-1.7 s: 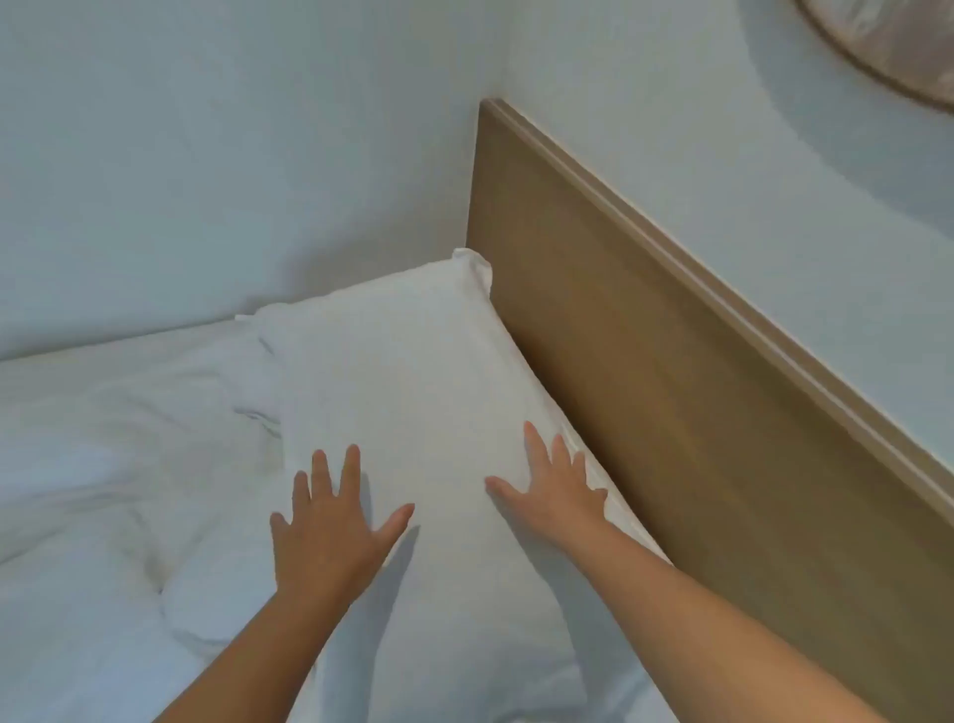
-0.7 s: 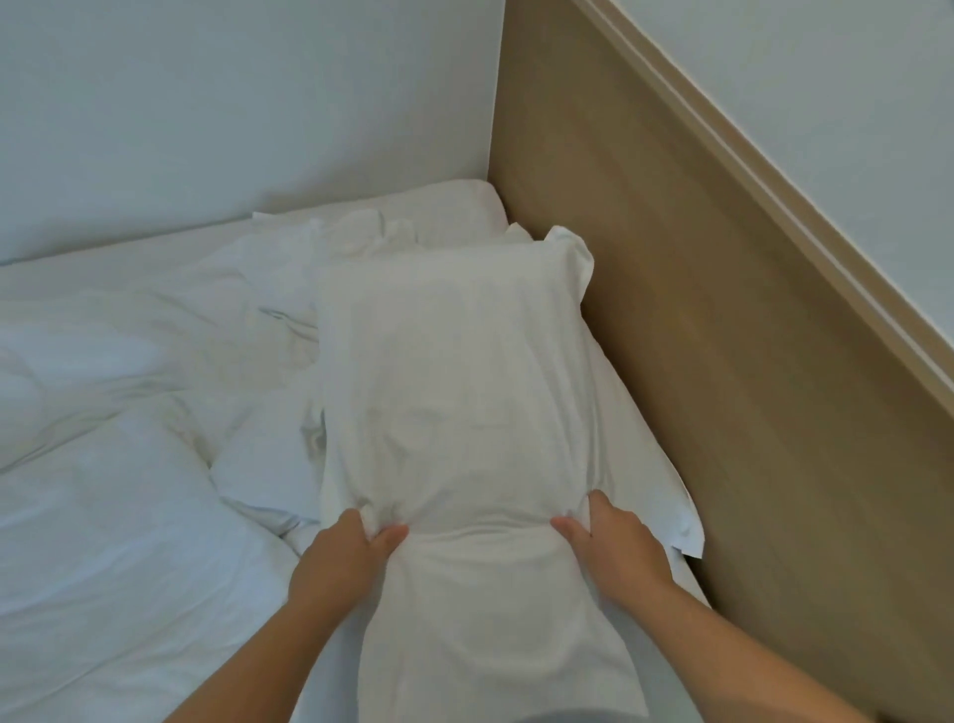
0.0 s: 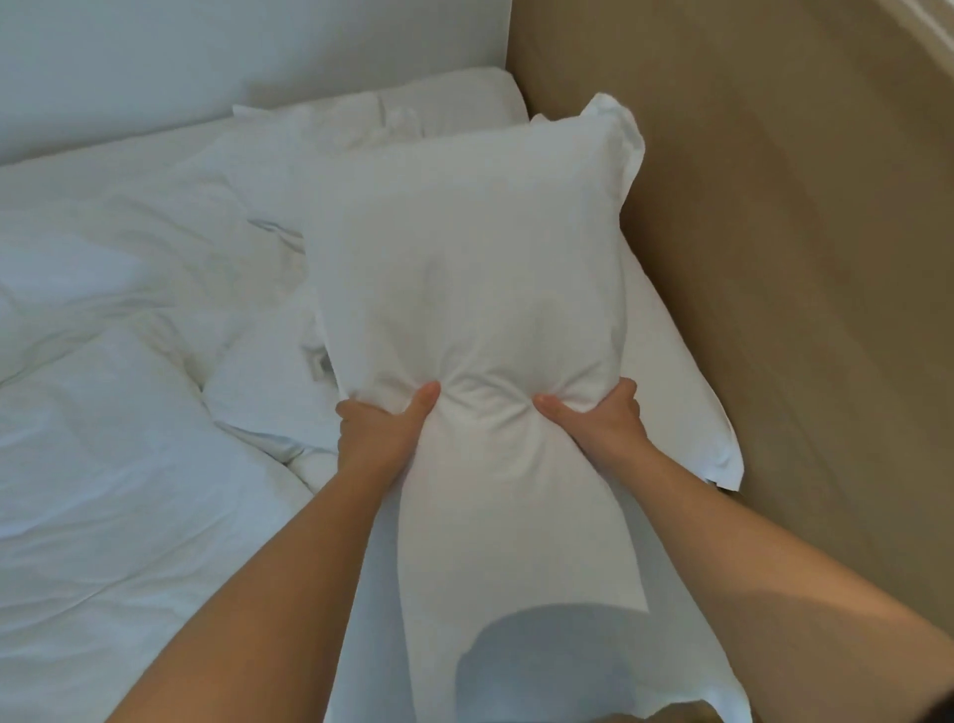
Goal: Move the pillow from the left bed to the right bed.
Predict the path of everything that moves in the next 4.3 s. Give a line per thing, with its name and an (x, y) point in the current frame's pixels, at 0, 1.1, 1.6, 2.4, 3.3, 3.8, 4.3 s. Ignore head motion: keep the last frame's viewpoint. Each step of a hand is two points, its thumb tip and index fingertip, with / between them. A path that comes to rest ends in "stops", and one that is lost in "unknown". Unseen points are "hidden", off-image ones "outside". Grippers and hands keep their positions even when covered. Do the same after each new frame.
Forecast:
white pillow: (489, 417) outside outside outside outside stops
left hand: (434, 380)/(357, 404) outside unknown
right hand: (530, 396)/(603, 379) outside unknown

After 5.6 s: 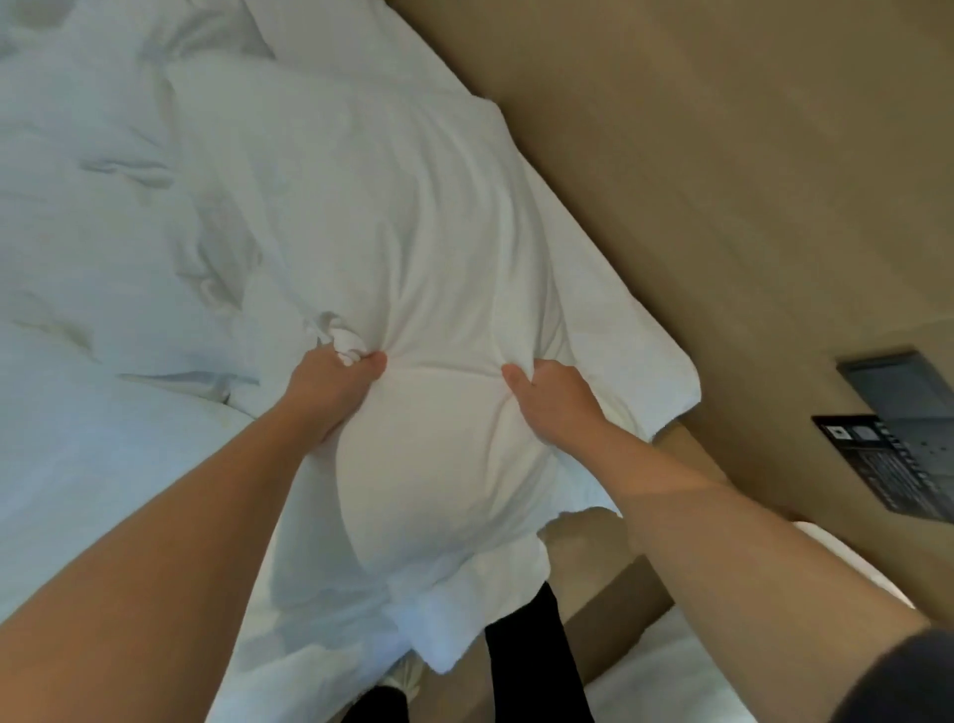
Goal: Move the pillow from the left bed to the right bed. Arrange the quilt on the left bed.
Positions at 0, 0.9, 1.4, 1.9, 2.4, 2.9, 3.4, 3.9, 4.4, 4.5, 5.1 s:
white pillow: (417, 321) (479, 377) (546, 607) hidden hidden outside outside outside outside outside hidden
left hand: (382, 355)/(352, 355) (425, 375)/(375, 375) (394, 477)/(349, 436) outside unknown
right hand: (508, 358)/(519, 392) (536, 371)/(543, 379) (704, 484)/(692, 487) outside unknown

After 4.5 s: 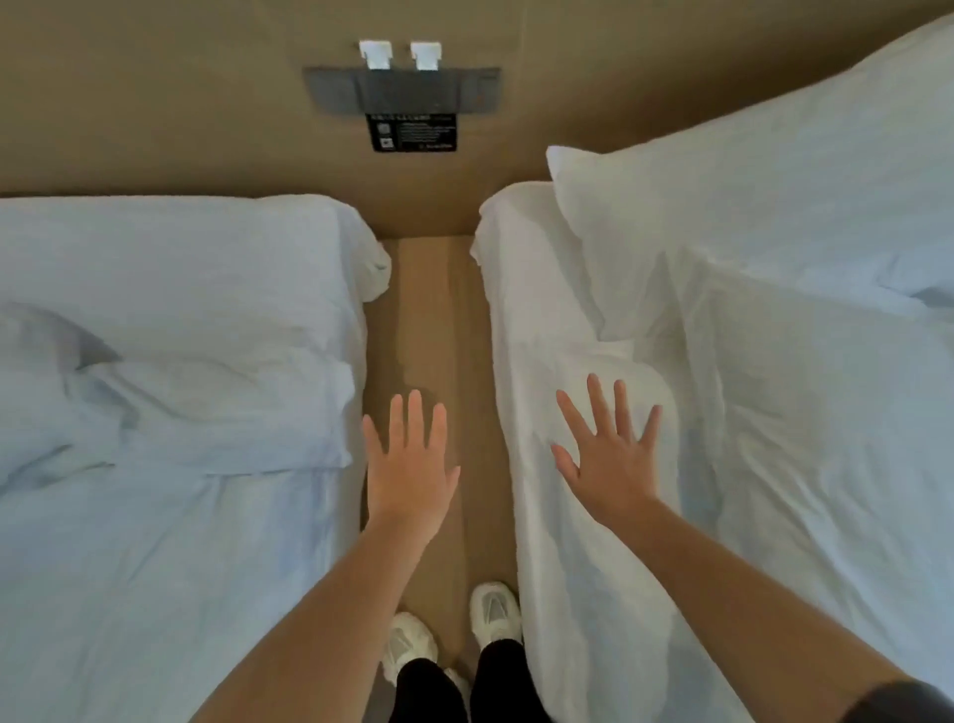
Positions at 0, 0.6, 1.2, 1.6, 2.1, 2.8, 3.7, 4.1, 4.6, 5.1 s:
white quilt: (142, 544) (142, 544) outside outside outside outside outside outside outside outside
left hand: (460, 454)/(438, 396) (62, 615)/(0, 594) (98, 465)/(47, 462) (165, 292)/(127, 281) (121, 309)/(121, 314) outside outside outside outside outside
right hand: (559, 448)/(570, 406) (158, 520)/(121, 462) (130, 371)/(124, 370) (159, 142)/(154, 135) (174, 248)/(148, 213) (1, 296)/outside outside outside outside outside

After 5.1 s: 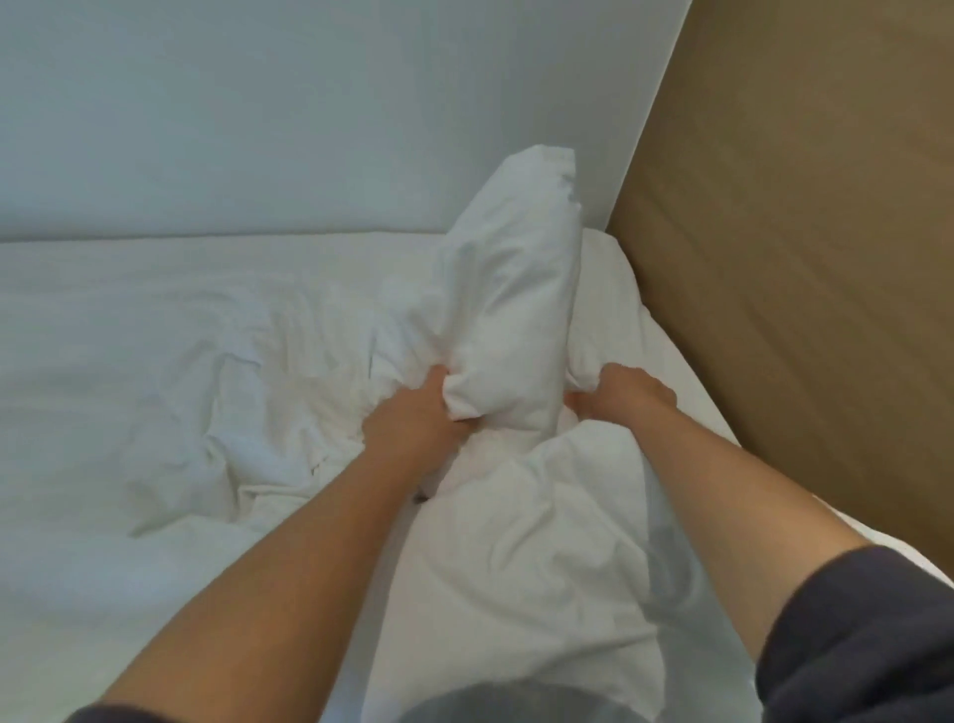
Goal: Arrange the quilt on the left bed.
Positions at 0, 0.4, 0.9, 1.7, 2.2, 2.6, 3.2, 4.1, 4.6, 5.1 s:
white quilt: (224, 477) (390, 402) (365, 396) (144, 466) (46, 392) (156, 355) (76, 427) (105, 410) outside outside
left hand: (479, 412)/(443, 366) (381, 85)/(359, 69) (478, 338)/(445, 292) (213, 309)/(223, 296) (89, 290)/(71, 298) (160, 270)/(136, 250) (84, 372)/(34, 337) (66, 321)/(41, 296) outside outside
right hand: (566, 392)/(604, 374) (702, 146)/(708, 151) (544, 342)/(582, 306) (402, 323)/(435, 288) (251, 293)/(268, 278) (253, 279)/(296, 256) (173, 326)/(203, 268) (156, 312)/(171, 280) (149, 518)/(180, 453) outside

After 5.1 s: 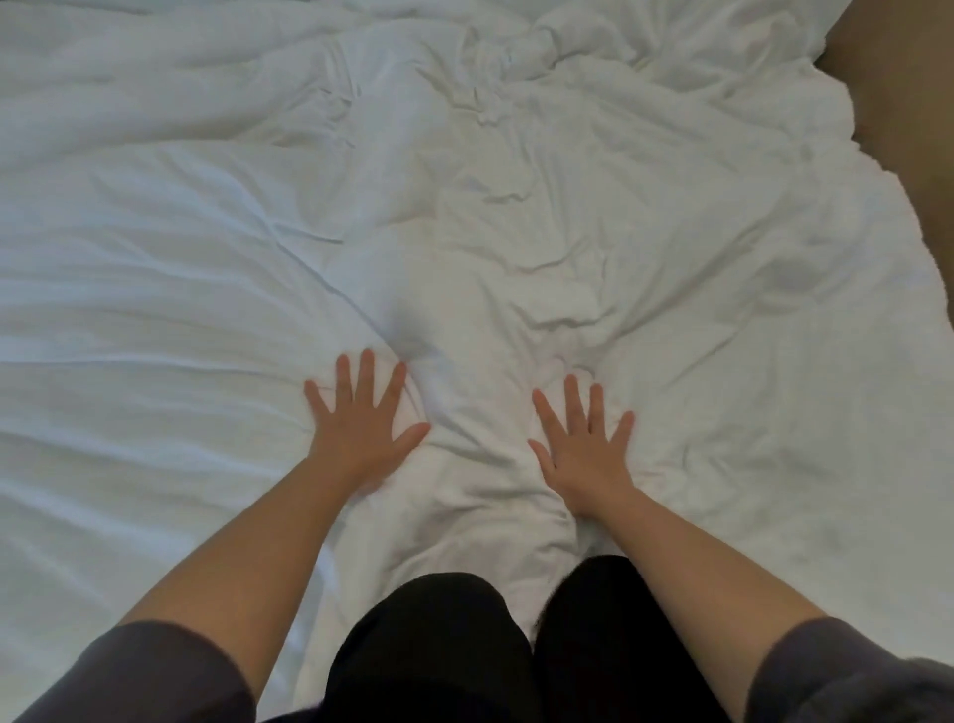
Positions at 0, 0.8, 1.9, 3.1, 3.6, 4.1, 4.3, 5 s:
white quilt: (343, 298) (343, 298) (739, 356) (449, 420) (302, 435) (254, 381) (254, 381) (184, 427)
left hand: (425, 418)/(396, 361) (735, 572)/(712, 487) outside outside/(440, 674) outside outside outside outside
right hand: (531, 434)/(543, 388) (921, 614)/(934, 573) outside outside/(555, 714) outside outside outside outside

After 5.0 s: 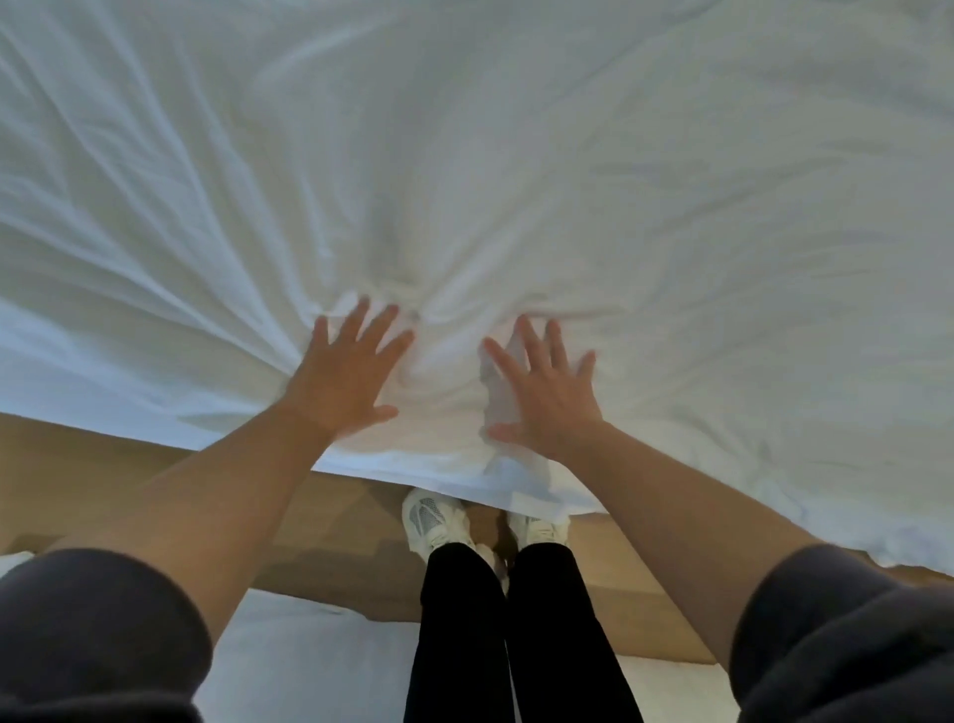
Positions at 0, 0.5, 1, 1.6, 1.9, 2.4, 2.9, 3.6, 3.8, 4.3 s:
white quilt: (566, 194) (517, 156) (350, 104) (202, 96) (235, 80) outside outside outside outside outside
left hand: (402, 407)/(410, 321) (299, 434)/(319, 332) outside outside outside (97, 75)/outside (230, 97)/(207, 16) outside outside outside
right hand: (483, 427)/(489, 338) (438, 427)/(431, 314) (105, 291)/(89, 176) (42, 359)/(45, 263) (74, 334)/(63, 254) (231, 99)/outside (288, 142)/(342, 19) outside outside outside

